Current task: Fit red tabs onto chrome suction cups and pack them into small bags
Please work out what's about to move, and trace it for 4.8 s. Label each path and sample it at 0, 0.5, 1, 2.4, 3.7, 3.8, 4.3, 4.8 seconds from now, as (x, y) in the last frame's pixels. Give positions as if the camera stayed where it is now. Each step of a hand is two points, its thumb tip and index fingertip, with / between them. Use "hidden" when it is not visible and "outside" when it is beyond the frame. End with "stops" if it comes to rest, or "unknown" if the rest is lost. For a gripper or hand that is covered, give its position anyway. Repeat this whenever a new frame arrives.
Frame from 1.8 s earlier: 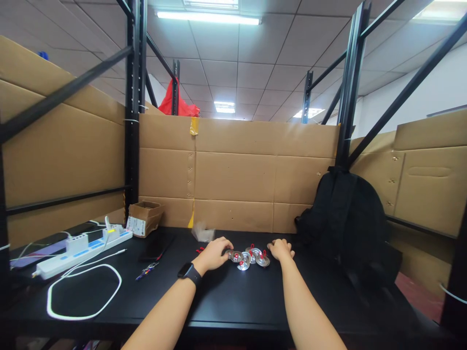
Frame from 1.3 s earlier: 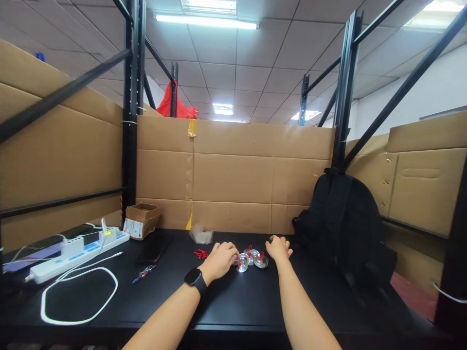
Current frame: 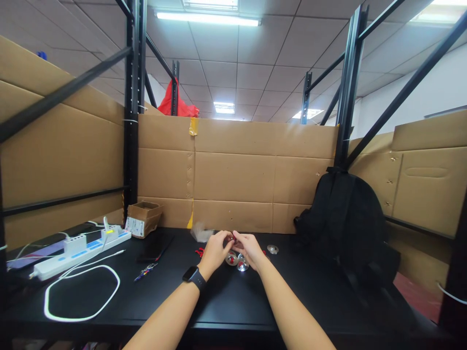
chrome suction cup: (231, 239) (233, 236) (274, 243) hidden hidden hidden hidden (271, 249)
chrome suction cup: (231, 259) (231, 259) (231, 259) (229, 255) (229, 257) (229, 257) (229, 251) (235, 246)
red tab: (232, 238) (228, 236) (204, 250) hidden hidden hidden hidden hidden
left hand: (232, 242)/(234, 239) (226, 238)/(228, 240) (200, 252)/(201, 254) (227, 255)/(226, 256) (209, 249)/(207, 250) (216, 249)/(216, 249) (229, 246)/(230, 248) (232, 245)/(235, 243)
right hand: (235, 233)/(231, 239) (230, 243)/(234, 232) (273, 244)/(275, 239) (255, 234)/(251, 231) (270, 245)/(277, 242) (268, 247)/(275, 243) (247, 245)/(247, 232) (232, 261)/(230, 247)

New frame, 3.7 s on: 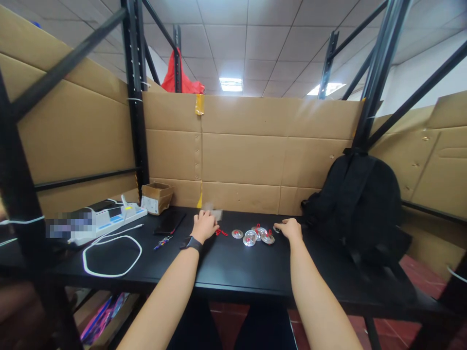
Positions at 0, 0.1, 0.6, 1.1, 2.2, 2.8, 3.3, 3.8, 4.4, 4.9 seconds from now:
chrome suction cup: (237, 233) (237, 233) (237, 228) (243, 224) (244, 219) (266, 217) (278, 228) stops
chrome suction cup: (249, 240) (249, 240) (249, 240) (249, 240) (249, 240) (249, 240) (249, 240) (249, 238) (244, 228) (244, 221)
red tab: (238, 233) (238, 233) hidden hidden (240, 219) (225, 218) hidden hidden hidden hidden
left hand: (219, 226)/(217, 227) (225, 226)/(225, 226) (237, 224)/(238, 226) (241, 224)/(243, 222) (242, 223)/(243, 222) (222, 218)/(224, 219) (228, 229)/(230, 224) (248, 235)/(249, 238) (241, 226)/(242, 226) (239, 223)/(240, 221)
right hand: (277, 225)/(283, 223) (275, 226)/(281, 224) (254, 224)/(255, 212) (240, 237)/(238, 225) (241, 222)/(243, 214) (263, 218)/(266, 212) (274, 231)/(275, 225) (261, 222)/(258, 217) (240, 236)/(238, 226) (240, 226)/(242, 216)

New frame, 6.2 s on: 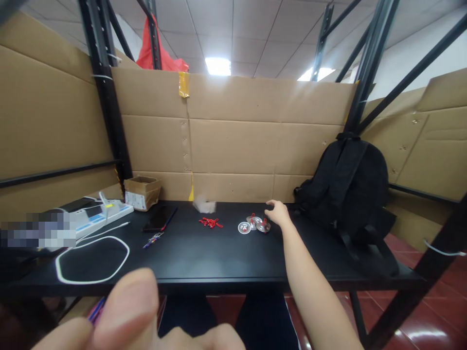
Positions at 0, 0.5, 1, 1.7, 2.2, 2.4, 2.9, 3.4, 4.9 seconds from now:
chrome suction cup: (271, 206) (274, 217) (274, 217) (274, 217) (274, 217) (274, 217) (274, 217) hidden hidden
chrome suction cup: (244, 227) (245, 226) (245, 227) (240, 210) (239, 212) (239, 211) (249, 204) (272, 214) (272, 217)
chrome suction cup: (252, 223) (252, 223) (252, 223) (252, 223) (252, 223) (252, 223) (252, 223) (252, 223) (236, 212)
red tab: hidden hidden hidden (238, 210) (234, 211) (234, 210) (225, 205) (215, 220) hidden
right hand: (265, 214)/(264, 206) (248, 233)/(239, 221) (247, 234)/(240, 223) (240, 211)/(238, 207) (231, 217)/(232, 206) (231, 217)/(232, 206) (243, 209)/(245, 199) (268, 218)/(270, 211) (232, 220)/(233, 208)

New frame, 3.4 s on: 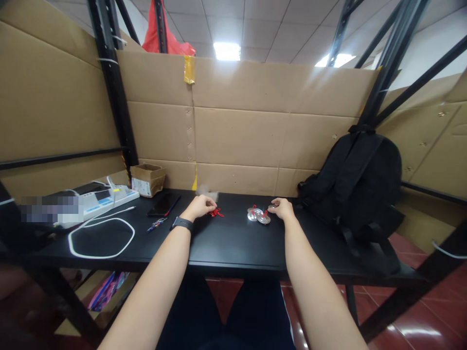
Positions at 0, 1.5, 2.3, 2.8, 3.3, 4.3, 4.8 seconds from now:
chrome suction cup: (252, 215) (237, 202) (273, 208) (273, 208) (273, 208) (274, 208) hidden
chrome suction cup: hidden hidden (261, 218) (261, 218) (262, 218) (236, 203) (274, 201)
left hand: (215, 209)/(216, 208) (233, 202)/(232, 197) (212, 208)/(214, 206) (215, 204)/(216, 203) (222, 206)/(225, 205) (234, 206)/(235, 205) (215, 205)/(216, 206)
right hand: (269, 210)/(271, 204) (233, 209)/(235, 198) (271, 210)/(274, 207) (272, 208)/(272, 205) (258, 220)/(259, 218) (232, 208)/(237, 204) (268, 199)/(271, 197)

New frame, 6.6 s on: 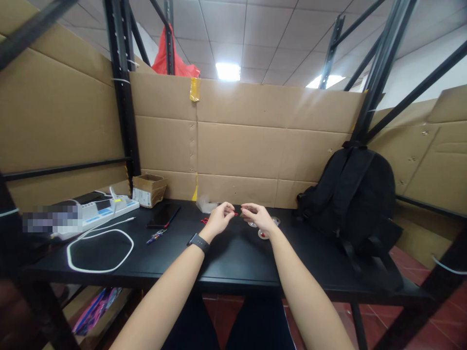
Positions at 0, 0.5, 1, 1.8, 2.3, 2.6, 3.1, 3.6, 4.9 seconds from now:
chrome suction cup: (240, 211) (275, 215) hidden hidden hidden (275, 221) (275, 221) hidden hidden
chrome suction cup: (252, 223) (252, 223) (252, 223) (254, 225) (245, 218) (239, 213) (239, 208) (275, 212) hidden
red tab: hidden (254, 219) (254, 219) (251, 218) (248, 218) (237, 213) (233, 210) (217, 222) hidden
left hand: (233, 213)/(234, 210) (212, 221)/(216, 221) (218, 218)/(219, 219) (231, 223)/(233, 224) (235, 221)/(237, 223) (236, 214)/(238, 213) (230, 210)/(232, 211) (214, 224)/(216, 224) (228, 219)/(231, 219)
right hand: (242, 210)/(241, 207) (272, 216)/(276, 211) (264, 216)/(265, 213) (255, 225)/(254, 224) (246, 218)/(246, 217) (238, 213)/(240, 212) (236, 216)/(237, 203) (275, 214)/(275, 208) (263, 239)/(259, 234)

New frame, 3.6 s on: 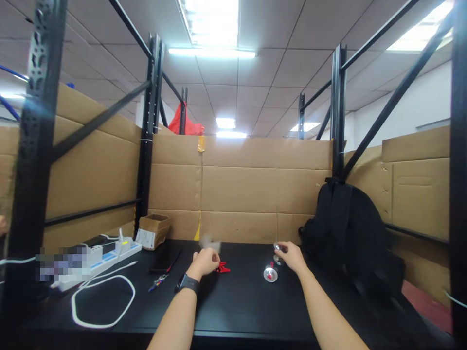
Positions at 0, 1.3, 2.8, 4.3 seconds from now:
chrome suction cup: (278, 249) hidden (279, 260) hidden
chrome suction cup: (270, 275) (270, 273) (240, 254) (256, 246)
red tab: (270, 276) (269, 269) (238, 252) (229, 256)
left hand: (217, 266)/(219, 266) (231, 259)/(234, 259) (242, 259)/(237, 250) (225, 257)/(230, 255)
right hand: (278, 251)/(278, 245) (269, 283)/(264, 276) (236, 252)/(239, 252) (247, 252)/(249, 242)

